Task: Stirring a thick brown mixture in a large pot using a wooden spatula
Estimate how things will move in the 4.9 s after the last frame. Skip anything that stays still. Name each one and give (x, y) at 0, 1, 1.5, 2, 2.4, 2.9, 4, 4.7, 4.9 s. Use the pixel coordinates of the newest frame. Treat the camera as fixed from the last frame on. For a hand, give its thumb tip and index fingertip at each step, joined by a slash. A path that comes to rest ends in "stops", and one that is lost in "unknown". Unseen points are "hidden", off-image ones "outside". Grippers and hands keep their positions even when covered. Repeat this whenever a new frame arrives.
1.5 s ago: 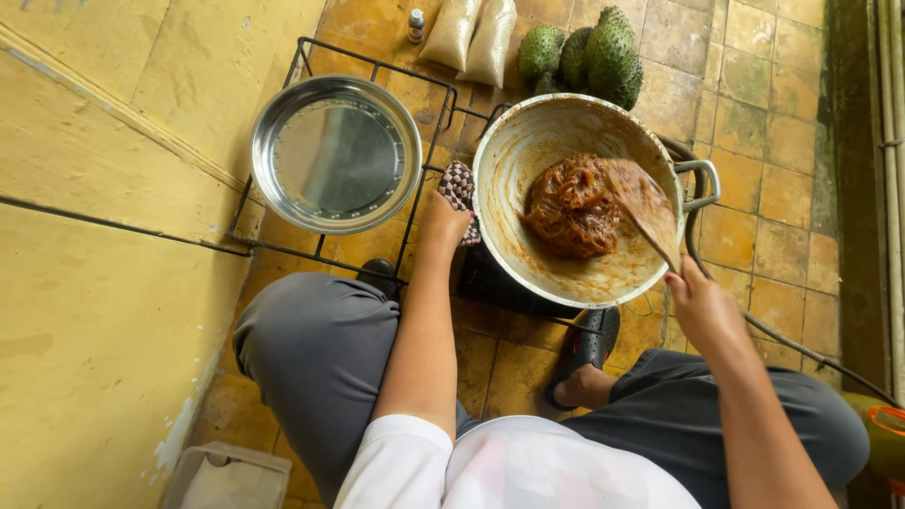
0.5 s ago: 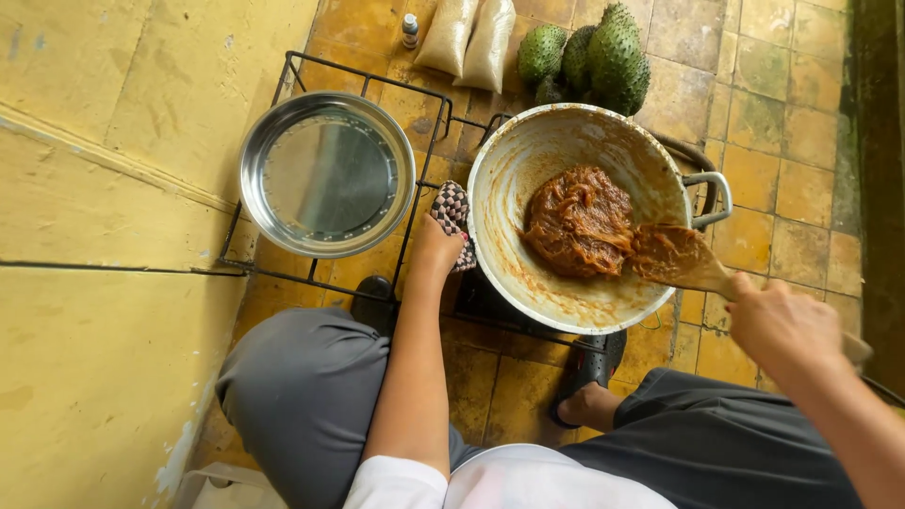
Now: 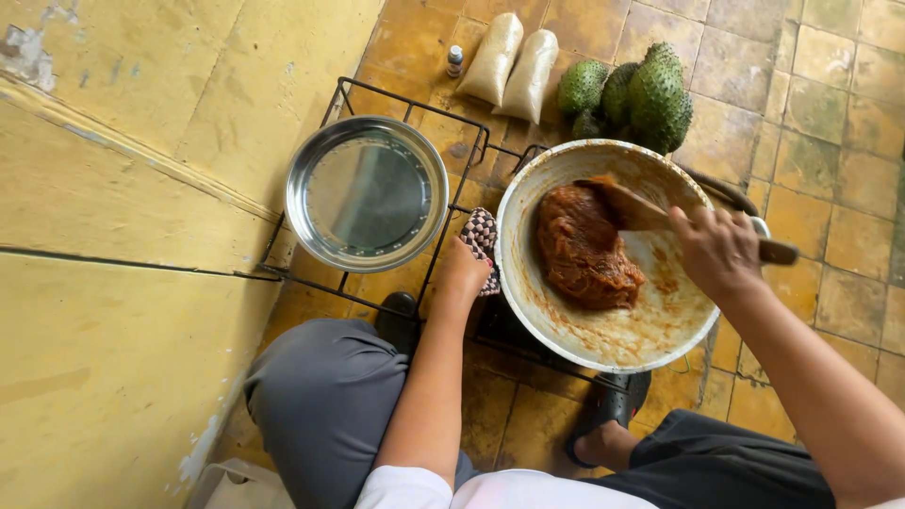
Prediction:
wooden spatula: (665, 221) (723, 276) (748, 294) (644, 326) (579, 270) (651, 317) (700, 323) (569, 281) (586, 231)
right hand: (690, 235)/(675, 211) (756, 293)/(727, 283) (764, 317)/(773, 294) (643, 342)/(652, 333) (588, 266)/(567, 282) (663, 319)/(638, 321) (718, 346)/(731, 342) (567, 294)/(572, 305) (585, 245)/(571, 258)

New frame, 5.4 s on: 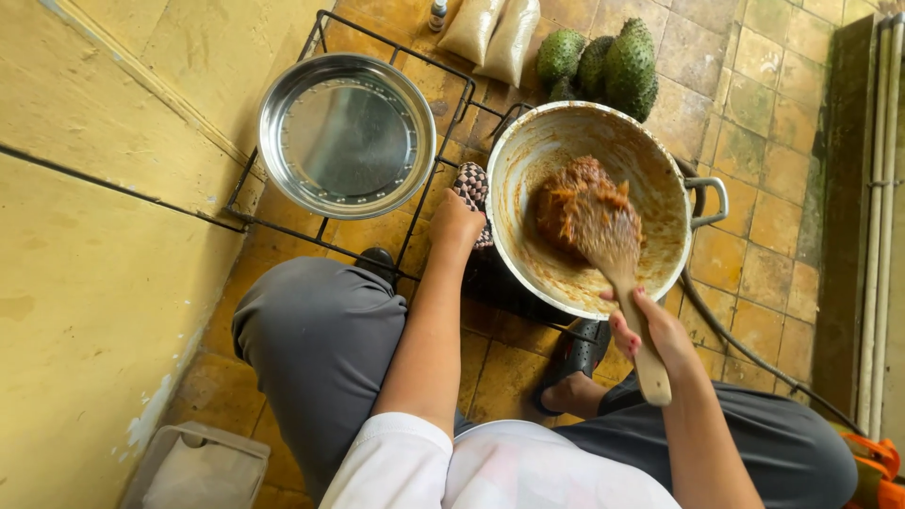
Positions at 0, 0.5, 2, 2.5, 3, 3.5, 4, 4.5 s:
wooden spatula: (624, 287) (617, 309) (649, 221) (659, 233) (673, 248) (686, 255) (695, 281) (707, 296)
right hand: (634, 288)/(596, 293) (626, 303)/(595, 330) (656, 251)/(660, 261) (665, 253)/(671, 243) (687, 273)/(686, 250) (699, 279)/(702, 264) (714, 303)/(713, 296) (718, 311)/(715, 292)

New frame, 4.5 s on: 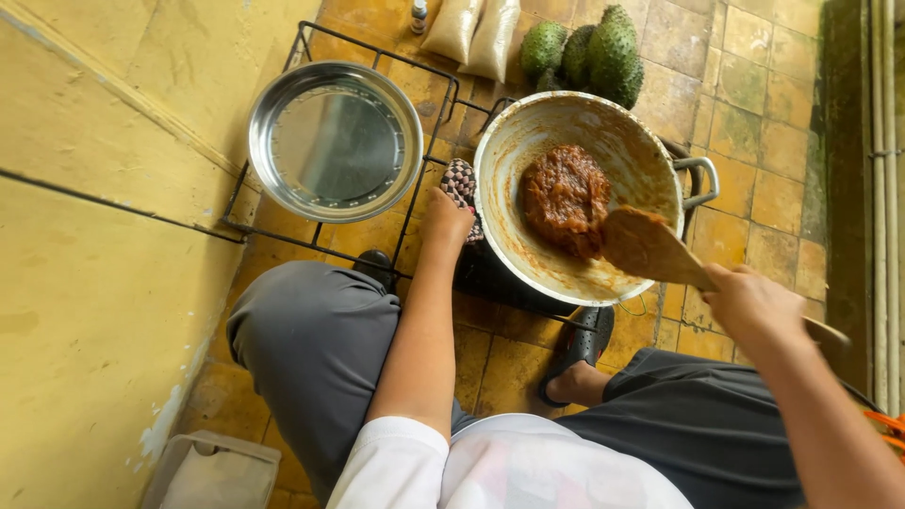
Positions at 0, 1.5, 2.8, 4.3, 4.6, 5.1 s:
wooden spatula: (700, 277) (700, 177) (692, 236) (687, 235) (693, 222) (663, 191)
left hand: (467, 208)/(445, 200) (467, 210)/(446, 201) (467, 209)/(446, 201) (457, 211)/(425, 191) (460, 209)/(431, 194) (454, 214)/(432, 202)
right hand: (711, 292)/(707, 273) (712, 200)/(716, 197) (703, 248)/(710, 267) (697, 247)/(702, 257) (713, 233)/(709, 254) (674, 202)/(668, 181)

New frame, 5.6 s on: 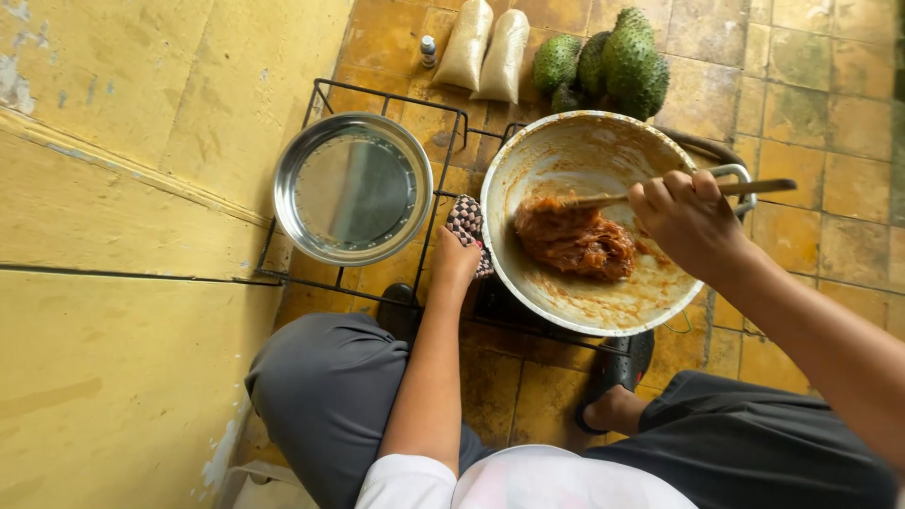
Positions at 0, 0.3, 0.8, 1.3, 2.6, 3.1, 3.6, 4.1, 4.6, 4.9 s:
wooden spatula: (629, 198) (636, 263) (696, 229) (734, 242) (666, 287) (575, 241) (673, 286) (647, 279) (717, 290) (644, 308)
right hand: (652, 209)/(644, 199) (654, 274)/(649, 265) (713, 247)/(702, 218) (757, 260)/(757, 268) (674, 301)/(682, 298) (580, 236)/(565, 259) (682, 277)/(651, 286) (661, 268)/(633, 283) (735, 303)/(742, 301) (662, 315)/(661, 318)

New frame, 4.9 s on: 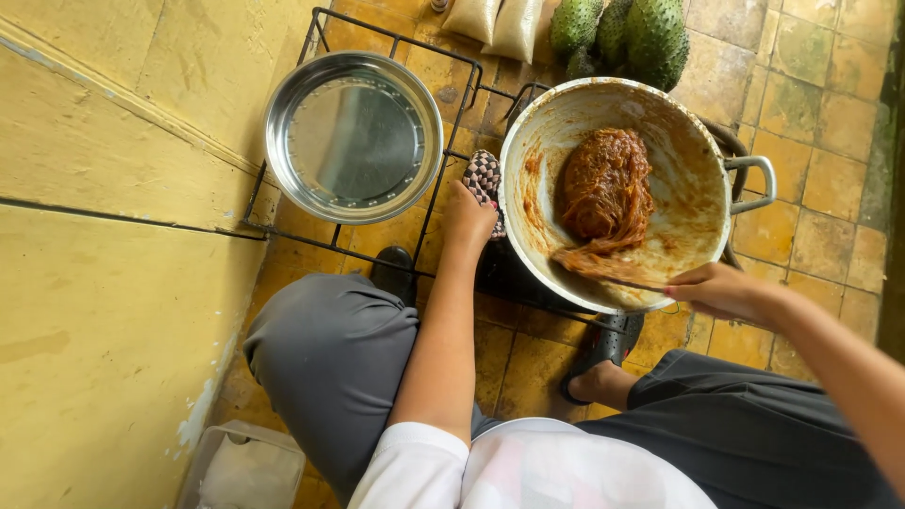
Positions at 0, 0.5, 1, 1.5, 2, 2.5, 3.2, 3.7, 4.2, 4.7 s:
wooden spatula: (648, 284) (585, 183) (678, 285) (708, 254) (728, 248) (583, 239) (678, 280) (637, 250) (725, 260) (711, 232)
left hand: (486, 203)/(468, 192) (487, 203)/(467, 190) (487, 202)/(470, 189) (479, 198)/(464, 183) (474, 190)/(452, 169) (482, 190)/(460, 178) (481, 186)/(464, 175) (481, 185)/(462, 173) (477, 189)/(459, 177) (478, 196)/(450, 171)
right hand: (667, 292)/(663, 296) (583, 199)/(576, 209) (690, 281)/(653, 294) (726, 267)/(731, 274) (736, 256)/(729, 249) (588, 248)/(588, 255) (694, 274)/(655, 274) (653, 237)/(619, 256) (745, 285)/(746, 278) (729, 239)/(730, 256)

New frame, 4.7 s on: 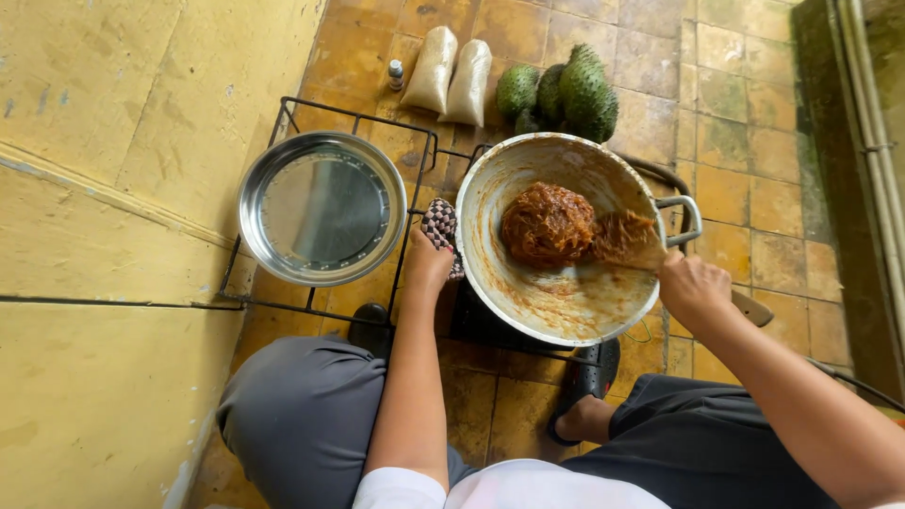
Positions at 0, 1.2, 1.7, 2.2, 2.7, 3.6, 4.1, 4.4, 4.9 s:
wooden spatula: (660, 260) (604, 240) (593, 254) (677, 262) (608, 300) (626, 278) (666, 224) (620, 289) (711, 242)
left hand: (442, 248)/(415, 227) (444, 249)/(430, 239) (444, 248)/(430, 237) (446, 249)/(427, 236) (446, 247)/(432, 239) (445, 255)/(429, 245) (446, 264)/(430, 258) (448, 262)/(431, 252) (451, 264)/(426, 251)
right hand: (677, 266)/(681, 281) (631, 255)/(629, 245) (615, 253)/(610, 250) (685, 265)/(692, 267) (614, 312)/(616, 311) (634, 268)/(611, 278) (672, 231)/(640, 260) (621, 283)/(602, 311) (733, 251)/(738, 270)

